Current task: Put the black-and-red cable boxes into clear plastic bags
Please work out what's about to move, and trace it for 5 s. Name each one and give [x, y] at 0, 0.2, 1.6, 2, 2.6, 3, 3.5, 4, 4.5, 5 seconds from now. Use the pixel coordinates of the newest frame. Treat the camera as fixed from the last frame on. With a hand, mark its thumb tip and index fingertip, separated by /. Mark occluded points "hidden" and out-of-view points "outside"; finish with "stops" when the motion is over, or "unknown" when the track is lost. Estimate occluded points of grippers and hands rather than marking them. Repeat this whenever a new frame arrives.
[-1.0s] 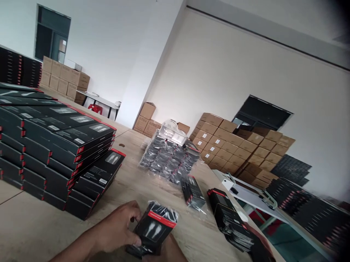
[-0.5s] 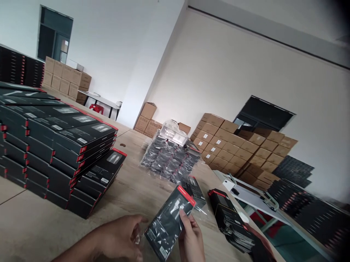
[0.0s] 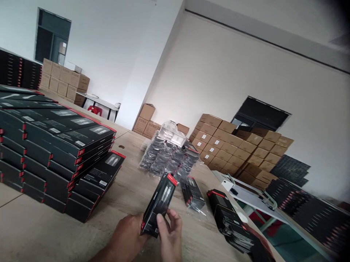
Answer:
black-and-red cable box: [159, 205] [161, 198] hidden hidden hidden hidden hidden hidden hidden hidden
black-and-red cable box: [106, 170] [106, 170] [104, 178] [143, 247] [147, 251] [140, 249] [134, 247] [134, 249] [138, 250] [136, 254]
clear plastic bag: hidden hidden hidden hidden outside [178, 214] [153, 212] [153, 210] [156, 209] [157, 212]
right hand: [162, 214]/[169, 210] [153, 216]/[164, 214] [95, 206]/[96, 179] unknown

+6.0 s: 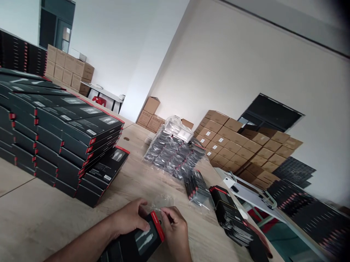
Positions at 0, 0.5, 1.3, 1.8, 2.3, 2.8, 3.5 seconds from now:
black-and-red cable box: [138, 241] [139, 240] [140, 235] [142, 231] [151, 221] [158, 214] [168, 213]
clear plastic bag: [164, 205] [169, 203] [161, 198] [161, 195] [171, 188] [163, 205] [164, 222]
left hand: [147, 229]/[151, 206] [148, 229]/[149, 204] [150, 216]/[156, 213] [149, 206]/[157, 203] [158, 201]/[159, 188] [143, 232]/[148, 216] [154, 249]/[161, 229]
right hand: [163, 209]/[159, 211] [161, 209]/[157, 210] [165, 209]/[165, 217] [165, 209]/[165, 214] [174, 207]/[172, 213] [159, 223]/[158, 208] [179, 205]/[173, 202]

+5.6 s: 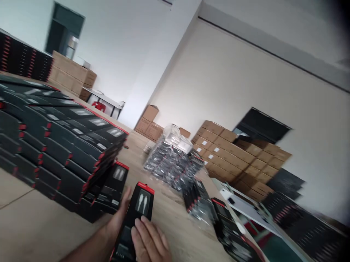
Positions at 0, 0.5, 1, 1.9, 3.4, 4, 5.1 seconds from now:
black-and-red cable box: [134, 222] [144, 251] [147, 254] [142, 251] [138, 258] [138, 251] [141, 243]
clear plastic bag: hidden outside outside [164, 212] [165, 216] [165, 213] [162, 208]
right hand: [130, 245]/[125, 229] outside unknown

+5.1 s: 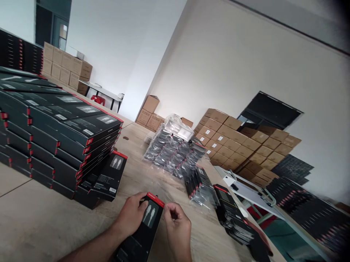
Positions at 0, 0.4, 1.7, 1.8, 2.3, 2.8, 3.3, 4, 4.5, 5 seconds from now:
black-and-red cable box: [142, 229] [142, 229] [143, 226] [144, 221] [157, 211] [159, 211] [166, 200] [221, 180] hidden hidden
clear plastic bag: [162, 195] [163, 195] [163, 191] [160, 184] [169, 204] [157, 216] [161, 209] [221, 184] hidden hidden
black-and-red cable box: [111, 174] [111, 174] [111, 174] [111, 174] [111, 174] [111, 174] [111, 174] [111, 174] [111, 174] [126, 185]
left hand: [147, 201]/[153, 194] [147, 203]/[155, 199] [148, 199]/[153, 192] [150, 196]/[154, 189] [143, 217]/[145, 209] [149, 221]/[152, 211] [155, 225]/[156, 221] [157, 243]/[160, 230] [162, 229]/[162, 229] unknown
right hand: [166, 205]/[165, 209] [168, 204]/[166, 205] [165, 206]/[164, 209] [168, 204]/[164, 208] [158, 221]/[160, 205] [158, 221]/[159, 206] [178, 202]/[179, 201] [215, 183]/[223, 184] [165, 169]/[168, 162] [124, 210]/[121, 184]

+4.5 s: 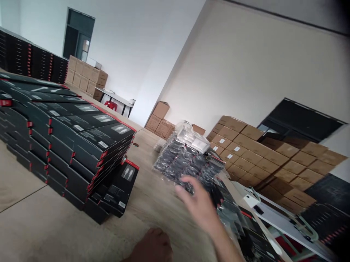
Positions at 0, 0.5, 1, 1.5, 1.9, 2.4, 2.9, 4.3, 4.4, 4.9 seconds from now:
black-and-red cable box: [121, 187] [135, 203] outside outside outside outside outside stops
clear plastic bag: hidden hidden outside outside [196, 243] [176, 248] [177, 232] [180, 229] [181, 235] [180, 238]
right hand: [179, 189]/[182, 180] [132, 235]/[131, 205] outside unknown

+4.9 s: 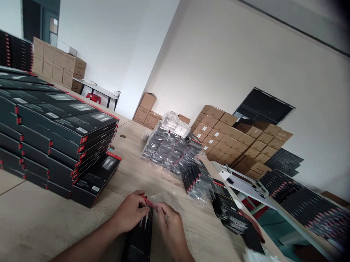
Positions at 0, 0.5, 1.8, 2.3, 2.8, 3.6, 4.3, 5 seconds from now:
black-and-red cable box: [140, 232] [140, 232] [133, 236] [134, 233] [135, 232] [140, 223] [158, 208] [166, 206]
clear plastic bag: [164, 203] [164, 204] [162, 203] [168, 202] [161, 200] [158, 189] [169, 205] [162, 215]
left hand: [147, 209]/[147, 215] [148, 205]/[151, 214] [143, 222]/[151, 204] [145, 216]/[149, 198] [147, 209]/[152, 210] [147, 196]/[151, 193] [144, 213]/[146, 207] [153, 234]/[157, 215]
right hand: [158, 206]/[153, 207] [153, 212]/[153, 204] [160, 209]/[155, 212] [159, 207]/[153, 208] [164, 204]/[164, 208] [163, 203]/[161, 207] [162, 211]/[163, 199] [175, 198]/[172, 194]

